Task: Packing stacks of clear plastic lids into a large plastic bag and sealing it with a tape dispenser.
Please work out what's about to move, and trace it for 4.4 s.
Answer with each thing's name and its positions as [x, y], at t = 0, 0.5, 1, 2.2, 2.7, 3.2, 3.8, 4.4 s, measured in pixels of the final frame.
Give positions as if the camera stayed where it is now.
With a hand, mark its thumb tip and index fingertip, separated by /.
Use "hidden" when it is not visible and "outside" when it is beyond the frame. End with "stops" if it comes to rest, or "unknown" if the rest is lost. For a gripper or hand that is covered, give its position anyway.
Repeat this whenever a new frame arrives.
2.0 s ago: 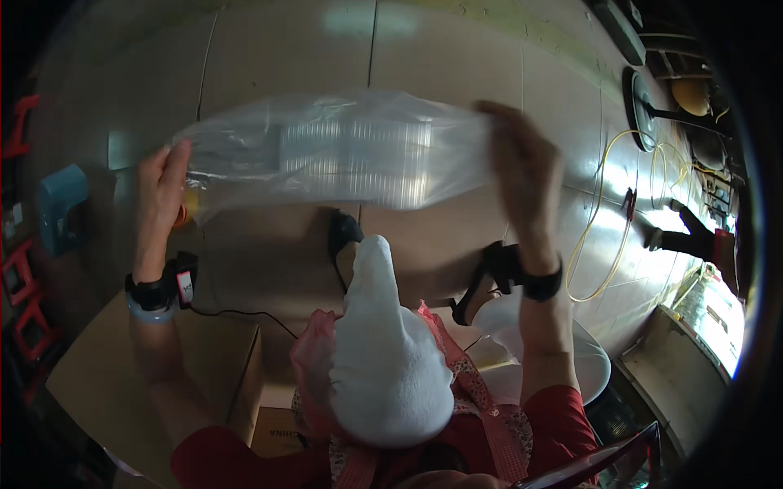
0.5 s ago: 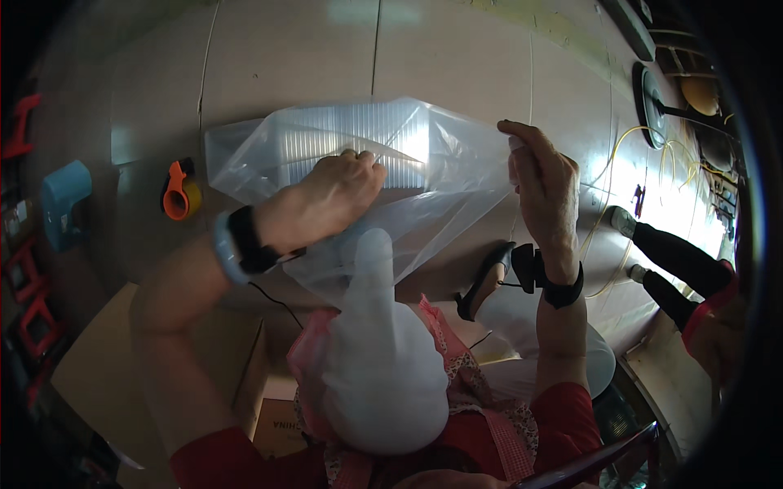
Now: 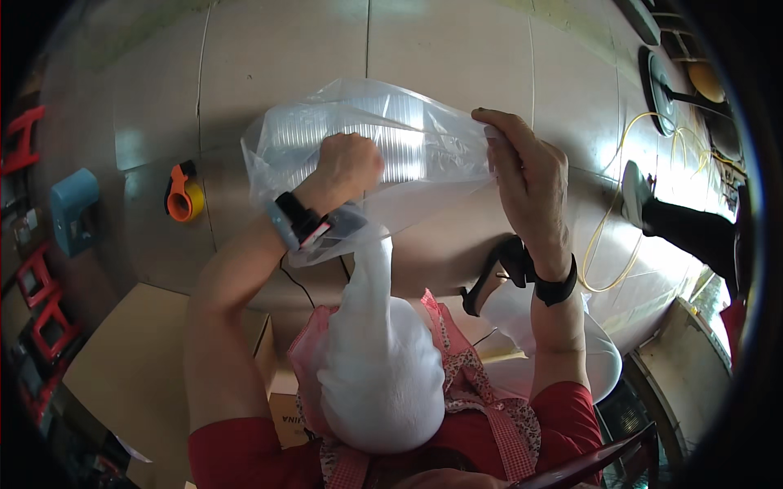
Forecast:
large clear plastic bag: [367, 159] [357, 164] [351, 165] [343, 170] [360, 159] [337, 168] [337, 91] [341, 85]
left hand: [368, 159]/[358, 163] [339, 162]/[327, 169] [334, 146]/[329, 149] [318, 149]/[315, 147] [272, 179]/[267, 176] [310, 303]/[315, 286] [360, 136]/[369, 105] [369, 169]/[368, 134]
right hand: [489, 133]/[479, 119] [479, 132]/[468, 119] [469, 133]/[458, 119] [457, 133]/[446, 122] [521, 108]/[506, 91] [540, 111]/[522, 99] [389, 172]/[387, 147] [392, 124]/[381, 95]

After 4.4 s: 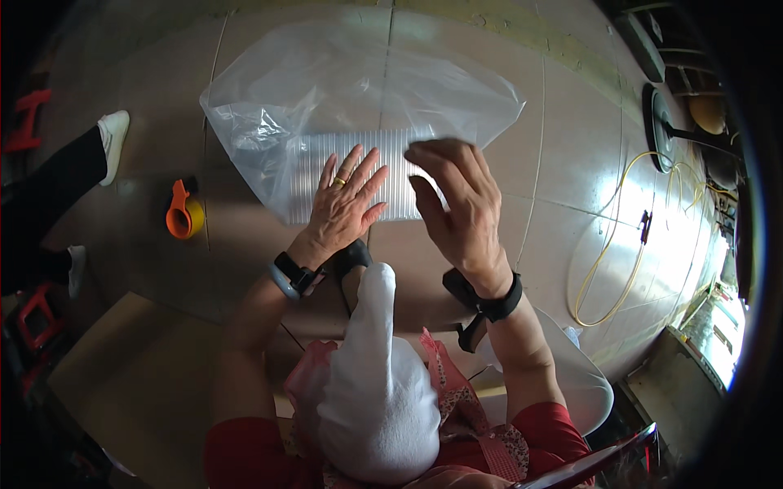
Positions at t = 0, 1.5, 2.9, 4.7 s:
large clear plastic bag: [361, 116] [351, 196] [359, 188] [364, 171]
left hand: [381, 205]/[383, 170] [268, 180]/[292, 166] [245, 219]/[243, 196] [337, 164]/[349, 122]
right hand: [417, 169]/[412, 140] [394, 266]/[365, 242] [484, 196]/[479, 195] [403, 144]/[398, 138]

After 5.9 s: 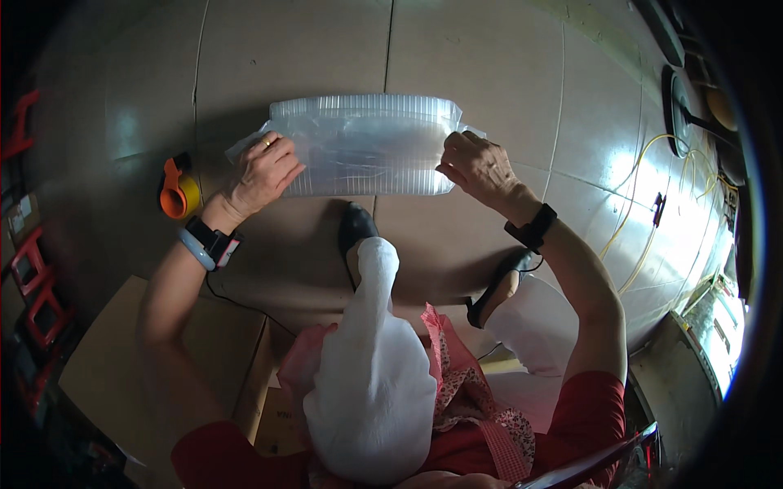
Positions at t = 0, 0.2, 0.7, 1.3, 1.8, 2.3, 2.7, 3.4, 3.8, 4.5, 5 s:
large clear plastic bag: [363, 144] [365, 144] [367, 151] [362, 150] [360, 152] [368, 149] [359, 138] [358, 156] [346, 183] [340, 150] [332, 160]
left hand: [293, 166]/[297, 153] [296, 140]/[304, 108] [291, 149]/[299, 149] [270, 158]/[267, 118] [206, 195]/[182, 147] [271, 233]/[254, 214] [304, 161]/[316, 147] [223, 185]/[213, 164] [184, 210]/[189, 203] [214, 214]/[209, 206] [170, 203]/[211, 186]
right hand: [443, 174]/[436, 154] [438, 139]/[435, 106] [447, 150]/[438, 147] [443, 168]/[441, 136] [510, 148]/[528, 102] [522, 146]/[525, 144] [511, 156]/[525, 118] [559, 167]/[561, 152] [599, 143]/[591, 129] [375, 247]/[325, 224] [369, 195]/[330, 174]

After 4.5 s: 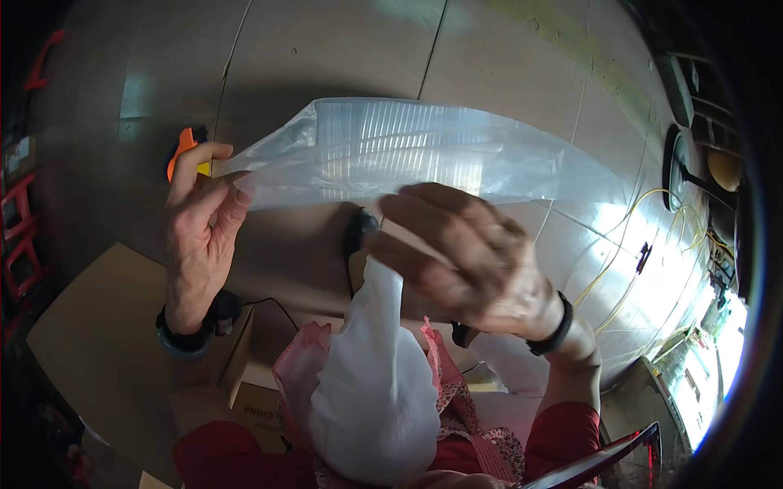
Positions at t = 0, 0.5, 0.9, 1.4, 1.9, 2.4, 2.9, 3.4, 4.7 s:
large clear plastic bag: [398, 153] [392, 161] [377, 166] [378, 173] [403, 167] [405, 171] [405, 175] [398, 172] [394, 115]
left hand: [253, 187]/[245, 178] [211, 163]/[256, 156] [217, 141]/[267, 132] [215, 132]/[263, 143] [183, 126]/[228, 126] [180, 106]/[216, 107] [196, 129]/[213, 126] [206, 110]/[227, 100] [427, 163]/[441, 160]
right hand: [423, 251]/[392, 220] [409, 202]/[379, 174] [436, 130]/[409, 114] [434, 184]/[423, 151] [567, 235]/[556, 220] [566, 249]/[562, 240] [577, 229]/[571, 216] [528, 236]/[528, 218] [573, 208]/[578, 210]

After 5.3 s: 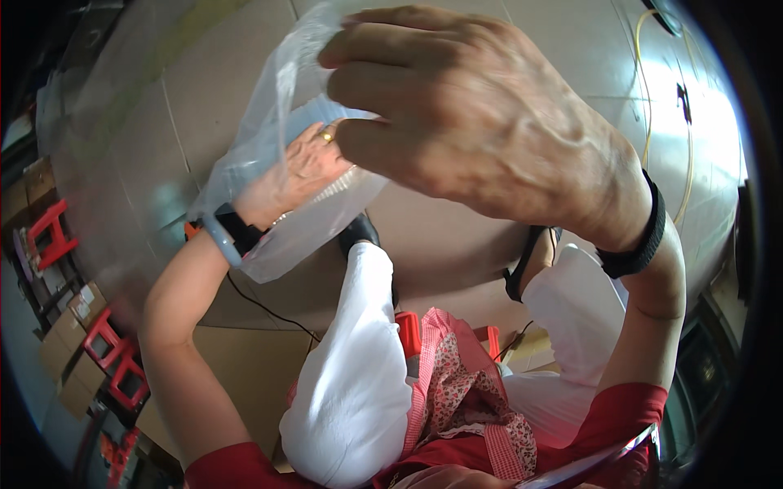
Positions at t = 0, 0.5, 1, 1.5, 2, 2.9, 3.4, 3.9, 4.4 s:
large clear plastic bag: [294, 153] [334, 149] [342, 149] [332, 150] [286, 183] [272, 177] [282, 172] [300, 180] [288, 176]
stack of clear plastic lids: [306, 153] [321, 145] [327, 141] [313, 150] [290, 169] stops
left hand: [337, 163]/[349, 150] [376, 146]/[388, 133] [382, 166]/[394, 132] [386, 174]/[397, 147] [197, 295]/[200, 282] [327, 277]/[329, 273] [236, 216]/[220, 194] [253, 200]/[257, 211] [256, 218]/[254, 197]
right hand: [382, 140]/[369, 123] [441, 151]/[415, 127] [443, 153]/[412, 131] [426, 163]/[400, 146] [526, 131]/[510, 115] [486, 143]/outside [456, 99]/[453, 66] [373, 222]/[257, 170] [365, 169]/[328, 142]

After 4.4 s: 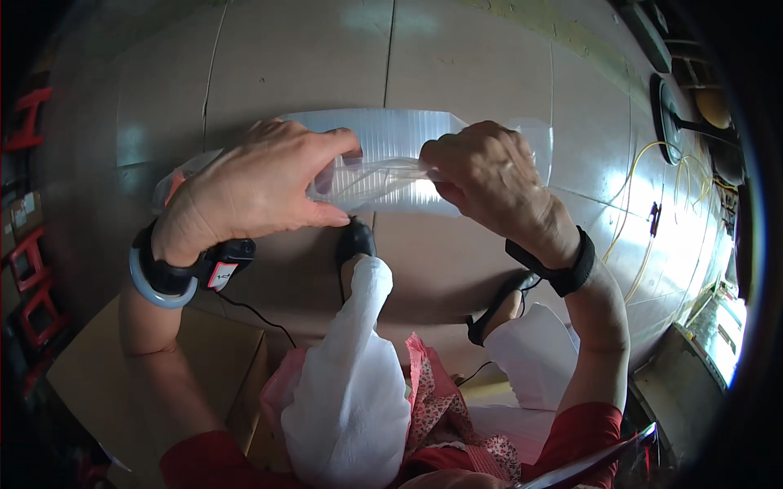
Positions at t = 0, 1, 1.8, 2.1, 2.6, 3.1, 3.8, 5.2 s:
large clear plastic bag: [373, 161] [369, 161] [370, 178] [388, 167] [395, 185] [365, 184] [372, 174] [364, 182]
left hand: [330, 184]/[340, 164] [278, 243]/[273, 192] [197, 164]/[219, 167] [222, 143]/[248, 195] [239, 187]/[251, 194] [239, 206]/[244, 203] [287, 199]/[288, 145] [222, 194]/[228, 184]
right hand: [438, 187]/[423, 151] [487, 175]/[484, 110] [581, 154]/[558, 141] [522, 150]/[495, 192] [468, 179]/[443, 217] [463, 181]/[459, 159] [464, 162]/[472, 153] [486, 160]/[456, 195]

